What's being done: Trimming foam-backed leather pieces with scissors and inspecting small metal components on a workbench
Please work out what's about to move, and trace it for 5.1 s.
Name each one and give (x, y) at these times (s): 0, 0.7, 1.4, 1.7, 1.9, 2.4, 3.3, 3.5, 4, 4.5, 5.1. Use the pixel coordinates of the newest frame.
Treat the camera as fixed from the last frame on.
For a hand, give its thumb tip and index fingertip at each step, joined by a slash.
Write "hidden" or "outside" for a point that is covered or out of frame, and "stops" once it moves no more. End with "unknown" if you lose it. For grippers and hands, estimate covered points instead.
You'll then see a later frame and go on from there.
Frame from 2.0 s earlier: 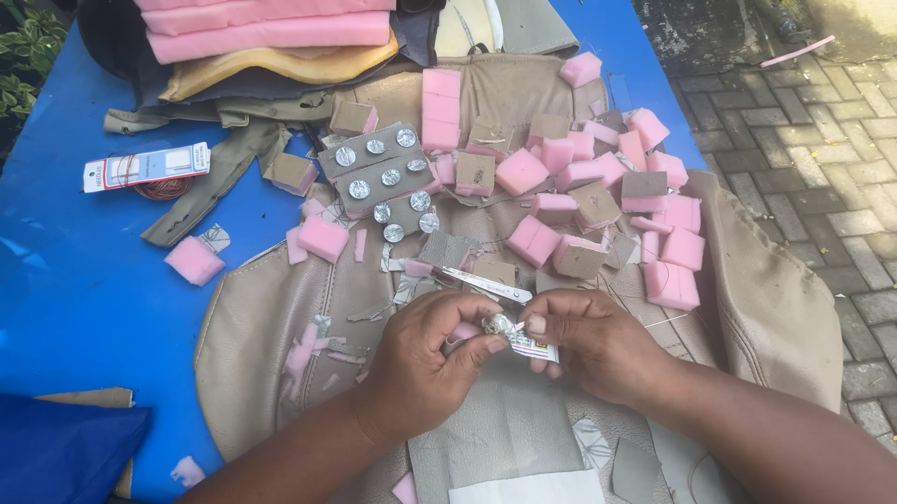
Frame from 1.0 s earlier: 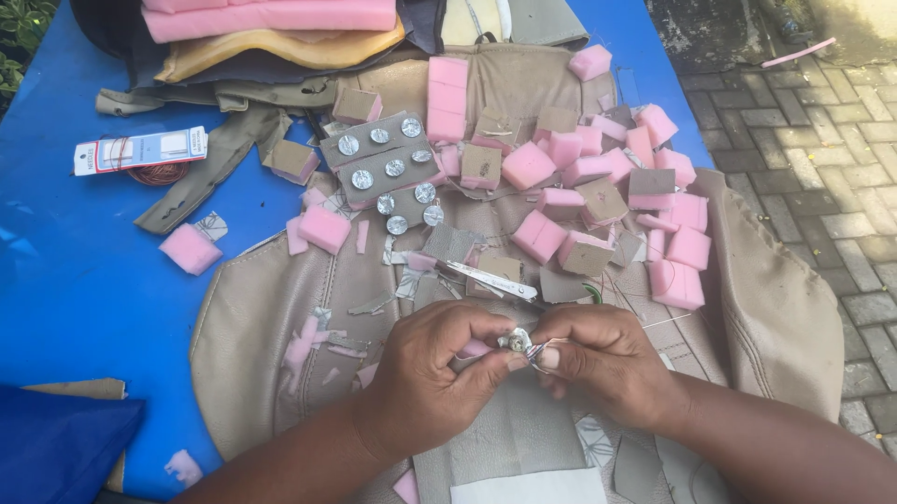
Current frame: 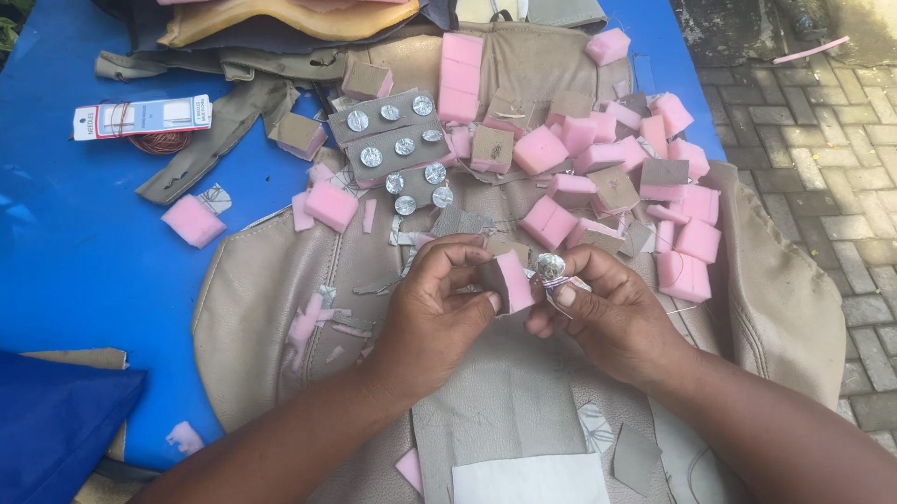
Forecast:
small crumpled glue tube: (554, 277) (540, 283) (536, 286) (540, 278) (550, 270) (541, 291) (547, 287) (537, 309) (546, 288) (554, 300) (558, 310)
pink foam block with leather backing: (509, 283) (510, 302) (509, 298) (511, 299) (510, 296) (507, 296) (501, 287) (502, 288) (497, 282) (505, 283) (517, 299)
left hand: (491, 296)/(488, 259) (500, 303)/(512, 255) (503, 308)/(516, 260) (502, 305)/(517, 261) (496, 304)/(512, 261) (501, 306)/(519, 262) (487, 296)/(506, 252) (487, 298)/(505, 255) (483, 298)/(501, 250) (502, 310)/(504, 247) (514, 334)/(515, 267)
right hand: (560, 291)/(551, 284) (579, 295)/(550, 268) (543, 309)/(537, 273) (548, 293)/(542, 274) (557, 286)/(552, 262) (546, 298)/(538, 275) (553, 295)/(548, 278) (544, 311)/(535, 296) (549, 295)/(541, 274) (559, 310)/(544, 292) (559, 321)/(556, 308)

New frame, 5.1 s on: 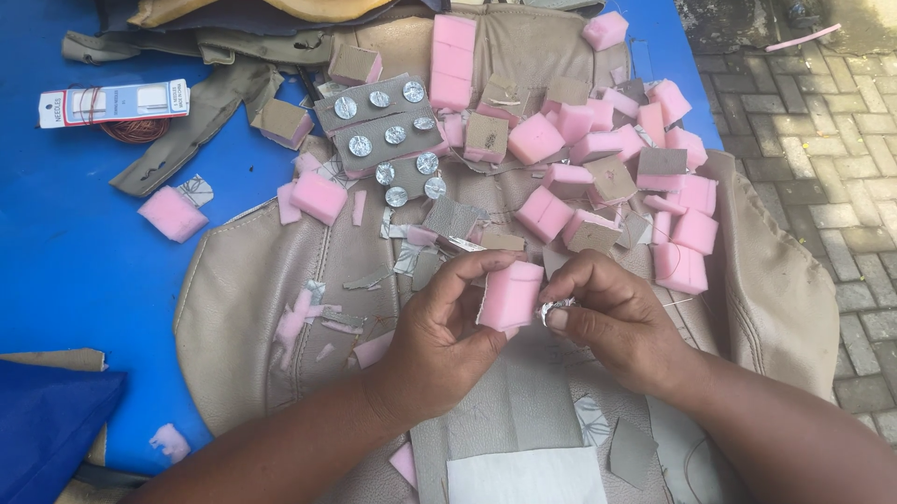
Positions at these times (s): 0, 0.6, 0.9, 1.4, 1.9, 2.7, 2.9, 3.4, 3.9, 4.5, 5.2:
small crumpled glue tube: (554, 308) (571, 264) (535, 286) (530, 338) stops
pink foam block with leather backing: (510, 295) (511, 305) (475, 273) (461, 258) (480, 269) (506, 289) (504, 290) (503, 288) (499, 293) (519, 307) (516, 289)
small grey leather square: hidden (552, 262) (558, 263) (566, 265) (580, 247) (531, 276) (530, 279) (529, 283) (505, 296) (510, 282) (516, 272)
left hand: (507, 331)/(508, 262) (502, 337)/(513, 269) (474, 309)/(471, 229) (459, 296)/(447, 213) (464, 293)/(473, 224) (514, 326)/(503, 253) (513, 328)/(504, 254) (514, 324)/(504, 255) (489, 293)/(496, 262) (486, 297)/(509, 259) (507, 314)/(505, 278)
right hand: (553, 317)/(550, 304) (570, 271)/(576, 256) (528, 289)/(525, 283) (572, 245)/(560, 245) (596, 235)/(595, 233) (550, 302)/(544, 285) (548, 307)/(537, 289) (541, 309)/(529, 298) (540, 336)/(518, 305) (534, 326)/(525, 286) (523, 318)/(520, 258)

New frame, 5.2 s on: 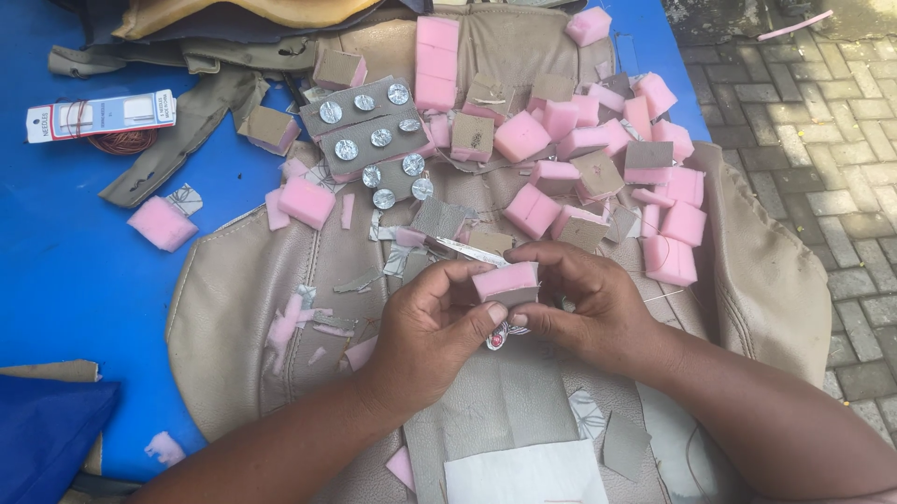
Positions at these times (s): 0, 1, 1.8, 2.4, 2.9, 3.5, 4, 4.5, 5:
pink foam block with leather backing: (506, 284) (508, 290) (496, 297) (493, 294) (502, 299) (508, 286) (506, 291) (503, 297) (472, 281)
small grey leather square: (505, 267) hidden (520, 277) (517, 274) hidden hidden hidden hidden (495, 261)
scissors with black and green handles: (479, 255) (479, 255) (479, 255) (479, 255) (479, 255) (479, 255) (479, 255) (479, 255) (522, 270)
left hand: (497, 309)/(494, 274) (482, 286)/(499, 269) (488, 298)/(492, 270) (493, 302)/(498, 276) (495, 298)/(503, 261) (492, 305)/(493, 269) (492, 306)/(489, 276) (496, 288)/(512, 294) (484, 297)/(481, 273)
right hand: (513, 313)/(509, 252) (527, 291)/(522, 291) (504, 332)/(511, 255) (509, 328)/(506, 261) (527, 294)/(519, 299) (524, 293)/(522, 271) (513, 306)/(512, 273) (514, 308)/(514, 296) (565, 290)/(554, 282)

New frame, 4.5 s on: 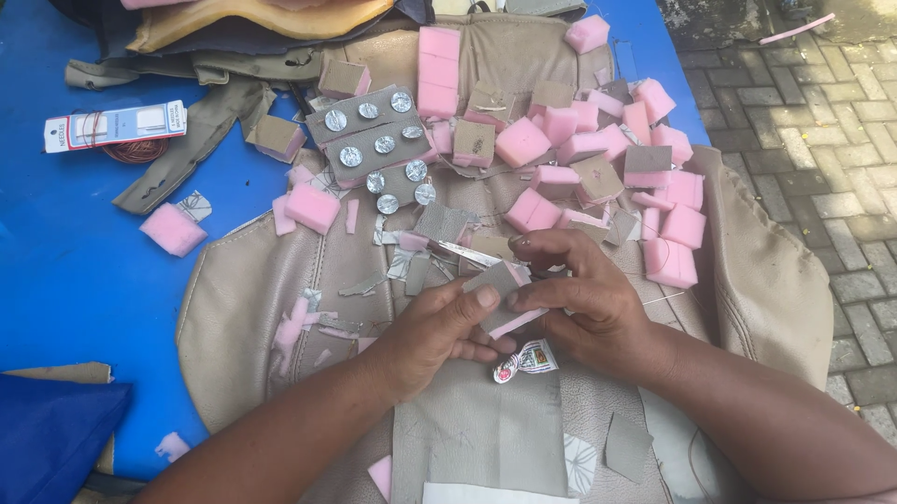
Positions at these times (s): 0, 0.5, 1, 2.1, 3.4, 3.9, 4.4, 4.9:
pink foam block with leather backing: (505, 300) (475, 285) (440, 256) (428, 253) (439, 266) (439, 268) (427, 261) (422, 256)
small grey leather square: hidden (497, 265) (445, 221) (446, 224) (451, 233) (453, 237) (445, 233) (440, 228)
scissors with black and green handles: (484, 259) (523, 273) (517, 273) (506, 272) (498, 276) (496, 277) stops
left hand: (498, 291)/(514, 297) (486, 300)/(483, 277) (449, 274)/(443, 239) (434, 262)/(425, 215) (449, 274)/(442, 237) (449, 278)/(439, 237) (436, 269)/(424, 227) (430, 262)/(423, 223)
right hand: (516, 311)/(516, 299) (566, 293)/(556, 286) (566, 300)/(577, 280) (535, 354)/(548, 315) (530, 370)/(550, 316) (525, 373)/(549, 315) (525, 371)/(538, 320) (521, 363)/(547, 323)

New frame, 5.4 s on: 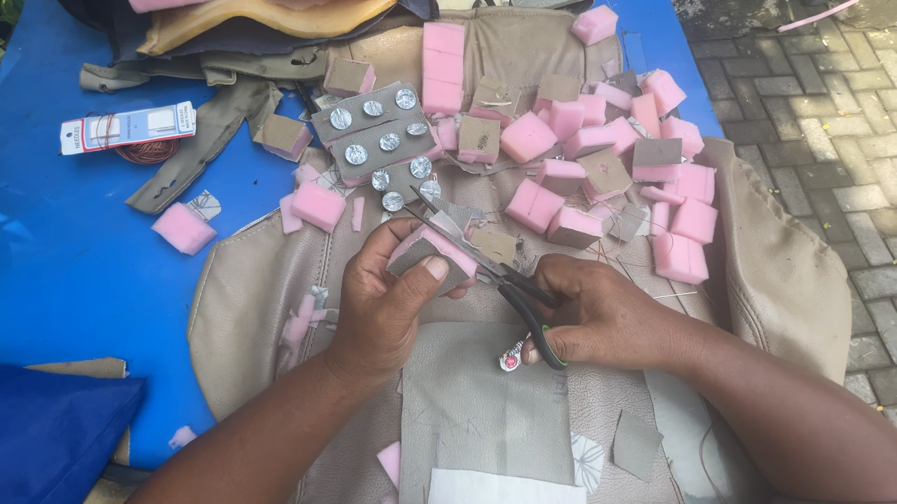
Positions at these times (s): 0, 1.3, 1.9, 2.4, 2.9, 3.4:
left hand: (441, 264)/(438, 229) (438, 268)/(439, 245) (444, 264)/(444, 244) (435, 279)/(439, 247) (448, 275)/(453, 251) (449, 273)/(454, 248)
right hand: (522, 352)/(563, 314) (516, 354)/(530, 314) (508, 353)/(534, 323) (529, 363)/(523, 334) (511, 356)/(518, 314) (515, 357)/(538, 325)

